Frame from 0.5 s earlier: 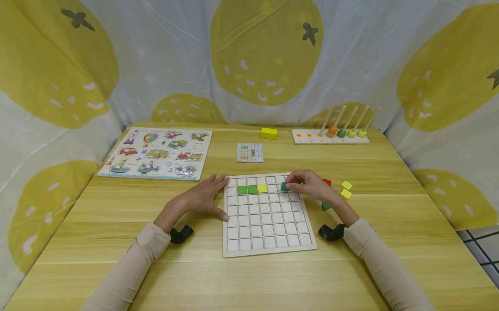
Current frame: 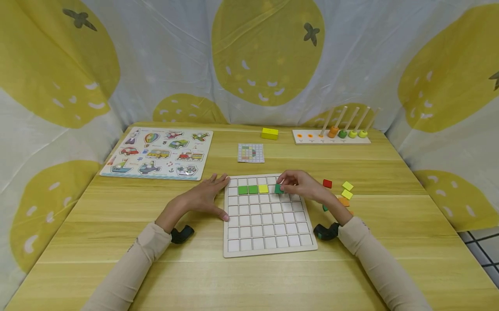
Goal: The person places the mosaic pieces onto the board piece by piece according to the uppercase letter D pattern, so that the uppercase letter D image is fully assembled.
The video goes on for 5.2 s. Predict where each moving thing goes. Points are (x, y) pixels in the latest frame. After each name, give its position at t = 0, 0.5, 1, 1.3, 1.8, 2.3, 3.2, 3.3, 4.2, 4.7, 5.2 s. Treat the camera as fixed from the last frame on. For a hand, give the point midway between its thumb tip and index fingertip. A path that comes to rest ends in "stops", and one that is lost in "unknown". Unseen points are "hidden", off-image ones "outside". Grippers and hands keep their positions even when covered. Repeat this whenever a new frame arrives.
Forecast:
right hand: (274, 187) (274, 191) (272, 195) (271, 196) (270, 196) (269, 195) (269, 198) (270, 197) (316, 175) (324, 182) (324, 185)

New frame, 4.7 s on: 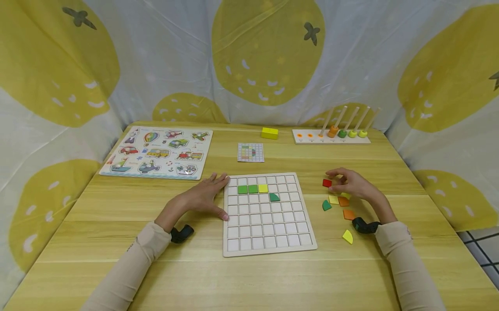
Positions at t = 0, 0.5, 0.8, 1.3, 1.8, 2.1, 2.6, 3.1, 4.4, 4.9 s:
red square tile: (327, 183) (327, 183) (327, 183) (328, 179) (327, 175) (325, 175) (320, 175) (308, 178) (278, 204) (277, 206)
right hand: (324, 182) (323, 185) (323, 185) (325, 182) (324, 177) (322, 176) (317, 176) (304, 179) (275, 207) (274, 208)

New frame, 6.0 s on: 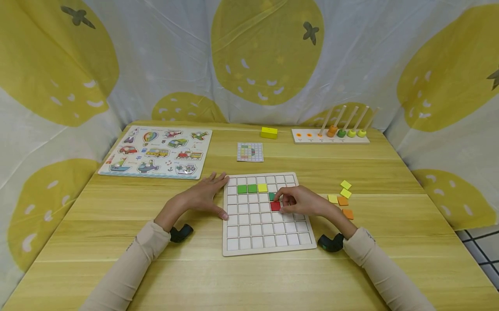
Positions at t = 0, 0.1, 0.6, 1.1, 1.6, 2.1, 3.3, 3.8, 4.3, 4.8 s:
right hand: (272, 208) (272, 208) (273, 205) (293, 192) (313, 187) (319, 197) (321, 204) (320, 201) (321, 199) (321, 197)

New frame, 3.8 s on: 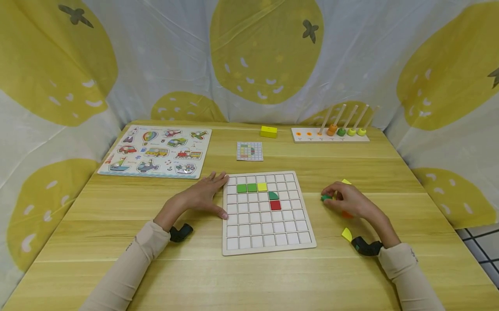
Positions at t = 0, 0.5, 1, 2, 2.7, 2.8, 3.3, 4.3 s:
dark green quarter-circle tile: (325, 198) (327, 196) (324, 197) (313, 198) (299, 203) (297, 204) (286, 209) (278, 215)
right hand: (320, 200) (321, 198) (320, 196) (312, 197) (297, 202) (295, 204) (285, 209) (276, 215)

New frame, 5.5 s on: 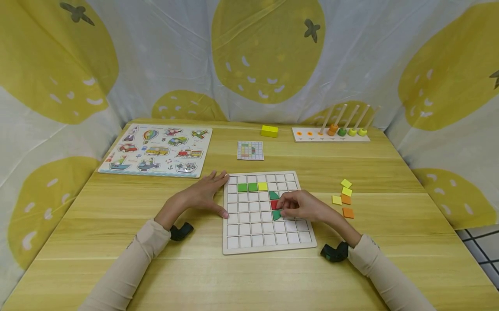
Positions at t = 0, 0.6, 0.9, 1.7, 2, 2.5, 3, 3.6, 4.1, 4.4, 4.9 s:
yellow quarter-circle tile: (347, 234) (347, 234) (347, 234) (347, 234) (347, 234) (347, 234) (347, 232) (349, 226) (336, 211) (326, 204) (305, 200)
right hand: (274, 213) (281, 209) (293, 199) (331, 194) (340, 209) (343, 232) (342, 234) (341, 229) (331, 213) (322, 204) (302, 200)

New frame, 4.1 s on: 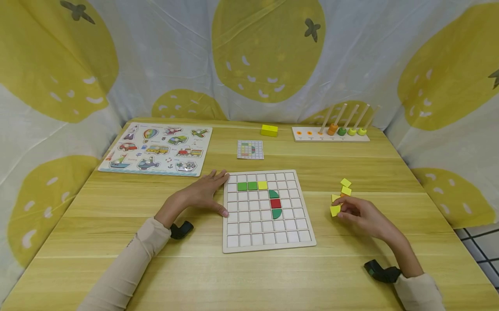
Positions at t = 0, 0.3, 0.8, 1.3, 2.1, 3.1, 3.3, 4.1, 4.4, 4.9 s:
yellow quarter-circle tile: (335, 210) (326, 203) (305, 199) (290, 201) (275, 211) (268, 224) stops
right hand: (330, 212) (322, 203) (302, 199) (286, 202) (272, 212) (265, 224) (264, 224) (264, 226) (264, 225) (269, 218)

